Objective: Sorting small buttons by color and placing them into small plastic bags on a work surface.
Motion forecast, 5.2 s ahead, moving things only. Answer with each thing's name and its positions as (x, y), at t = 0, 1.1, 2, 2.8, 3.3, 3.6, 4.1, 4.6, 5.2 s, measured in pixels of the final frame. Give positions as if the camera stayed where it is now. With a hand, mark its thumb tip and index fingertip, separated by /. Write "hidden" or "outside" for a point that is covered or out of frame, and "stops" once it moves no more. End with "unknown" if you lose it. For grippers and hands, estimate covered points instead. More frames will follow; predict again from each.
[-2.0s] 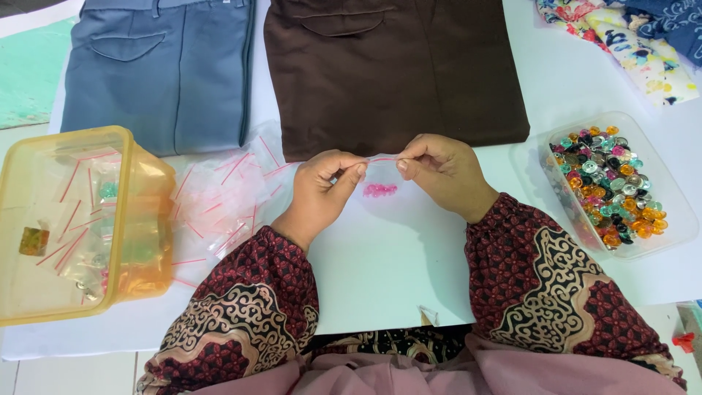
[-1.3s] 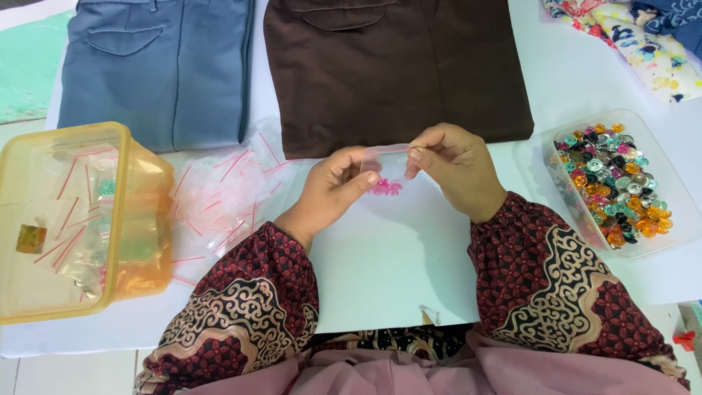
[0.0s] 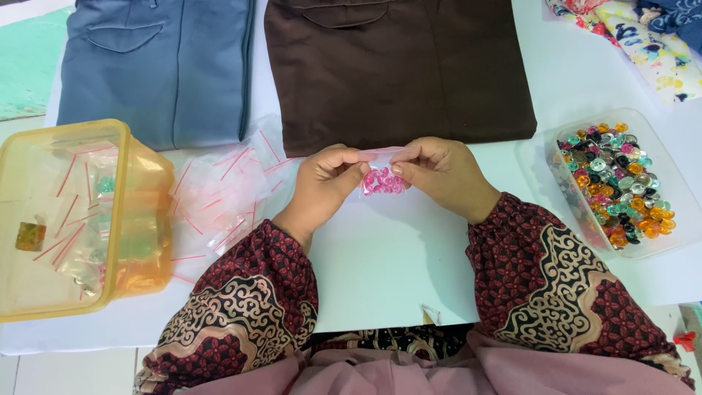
small zip bag of pink buttons: (383, 174) (372, 183) (176, 267) (68, 288) hidden hidden hidden hidden hidden
left hand: (367, 166)/(373, 155) (368, 171)/(375, 168) (131, 293)/(88, 247) (262, 344)/(251, 328) (383, 356)/(380, 321) (403, 364)/(408, 323) (517, 322)/(542, 290) (551, 263)/(593, 246) (542, 268)/(583, 249)
right hand: (395, 168)/(390, 161) (404, 163)/(404, 158) (222, 218)/(215, 213) (235, 327)/(248, 315) (381, 338)/(382, 325) (432, 334)/(430, 319) (602, 278)/(618, 264) (651, 258)/(652, 243) (604, 237)/(599, 226)

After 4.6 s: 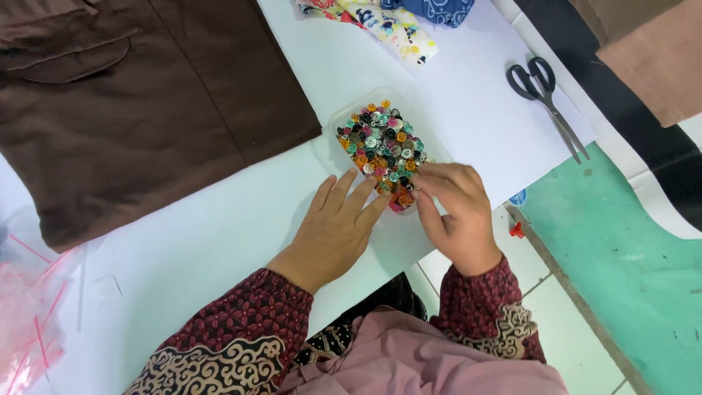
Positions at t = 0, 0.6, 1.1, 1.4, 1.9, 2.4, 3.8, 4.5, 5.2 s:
left hand: (367, 224)/(387, 196) (364, 231)/(383, 201) (364, 229)/(383, 200) (363, 231)/(382, 201) (363, 227)/(379, 197) (235, 171)/(243, 166) (267, 236)/(271, 227) (318, 128)/(337, 139) (332, 124)/(343, 133)
right hand: (416, 191)/(411, 179) (393, 184)/(387, 176) (390, 139)/(373, 133) (389, 136)/(376, 128) (368, 144)/(358, 136) (267, 242)/(264, 243) (378, 174)/(377, 163) (390, 161)/(376, 163) (389, 158)/(383, 153)

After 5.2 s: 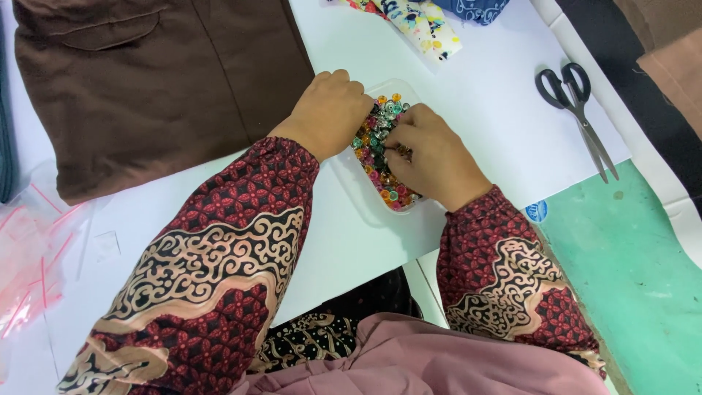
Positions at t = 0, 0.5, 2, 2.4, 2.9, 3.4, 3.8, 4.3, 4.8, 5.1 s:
handful of black buttons: hidden hidden hidden hidden (356, 176) (344, 191) (346, 193) (338, 198) (335, 199) (338, 204)
left hand: (341, 114)/(351, 124) (344, 108)/(354, 111) (295, 209)/(301, 200) (361, 172)/(379, 149) (331, 168)/(359, 148) (330, 168)/(358, 151) (331, 169)/(360, 153) (312, 165)/(349, 151) (301, 165)/(349, 152) (306, 167)/(357, 158)
right hand: (391, 153)/(385, 147) (381, 110)/(368, 103) (419, 147)/(408, 146) (421, 154)/(408, 147) (371, 168)/(354, 158) (399, 193)/(402, 185) (402, 174)/(400, 163) (405, 182)/(396, 179) (404, 180)/(400, 174) (391, 165)/(383, 156)

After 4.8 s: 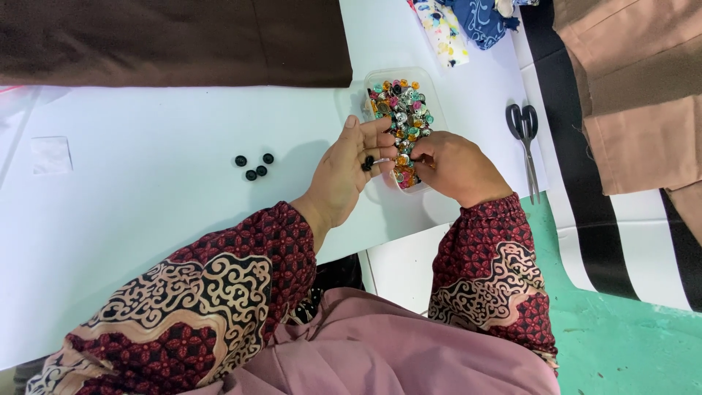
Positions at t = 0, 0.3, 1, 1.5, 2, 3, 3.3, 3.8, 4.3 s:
handful of black buttons: (367, 163) (368, 169) (356, 156) (360, 162) stops
left hand: (350, 121)/(388, 123) (355, 125)/(392, 131) (342, 116)/(380, 121) (351, 123)/(385, 131) (349, 125)/(384, 133) (350, 127)/(381, 133) (344, 120)/(374, 126) (340, 121)/(371, 124) (344, 124)/(375, 129)
right hand: (415, 163)/(410, 157) (422, 145)/(418, 136) (421, 157)/(420, 147) (408, 153)/(401, 145) (409, 155)/(404, 146) (401, 148)/(394, 135) (400, 100)/(388, 87) (404, 134)/(391, 123) (420, 124)/(413, 119)

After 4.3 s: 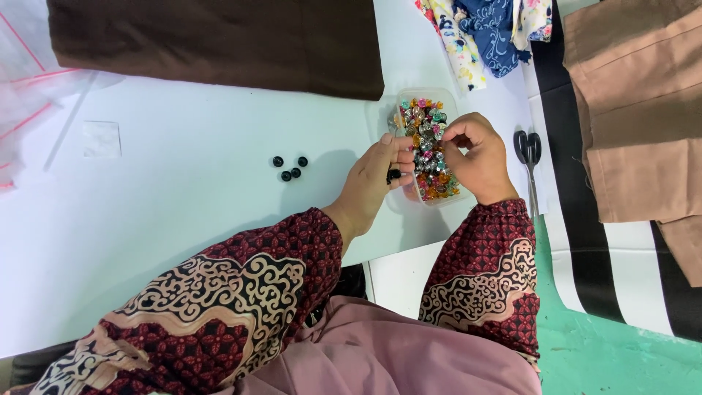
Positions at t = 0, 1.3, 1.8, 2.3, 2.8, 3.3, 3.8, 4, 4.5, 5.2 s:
handful of black buttons: (393, 174) (390, 170) (388, 170) (391, 169) (385, 156) (328, 135) (264, 111) (265, 118) hidden hidden
left hand: (387, 136)/(409, 142) (377, 129)/(412, 134) (376, 129)/(410, 135) (379, 130)/(411, 134) (390, 168)/(407, 135) (354, 137)/(381, 111) (263, 108)/(292, 107) (270, 111)/(300, 105) (268, 122)/(302, 97) (277, 150)/(314, 98)
right hand: (448, 141)/(443, 136) (443, 136)/(435, 130) (434, 115)/(421, 109) (430, 117)/(426, 105) (402, 164)/(393, 149) (362, 144)/(351, 132) (297, 122)/(287, 120) (290, 146)/(286, 126) (292, 149)/(300, 129) (302, 133)/(303, 127)

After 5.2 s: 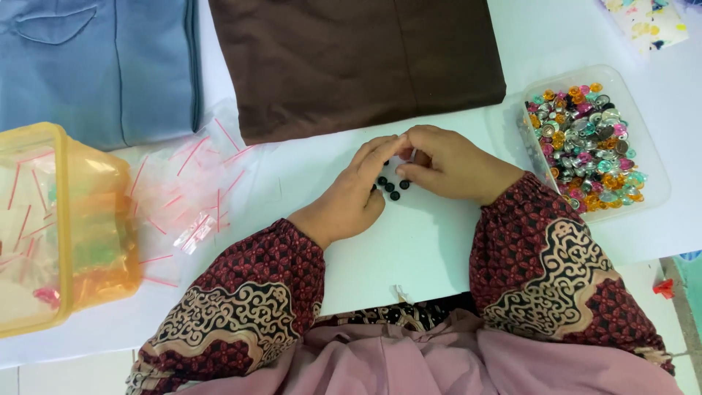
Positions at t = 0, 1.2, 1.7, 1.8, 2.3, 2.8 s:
left hand: (377, 188)/(404, 135) (376, 206)/(388, 164) (394, 269)/(392, 205) (393, 281)/(389, 214) (409, 305)/(406, 254) (399, 311)/(398, 261)
right hand: (399, 169)/(401, 161) (420, 182)/(401, 161) (404, 222)/(401, 193) (404, 235)/(401, 206) (389, 256)/(386, 229) (390, 256)/(385, 229)

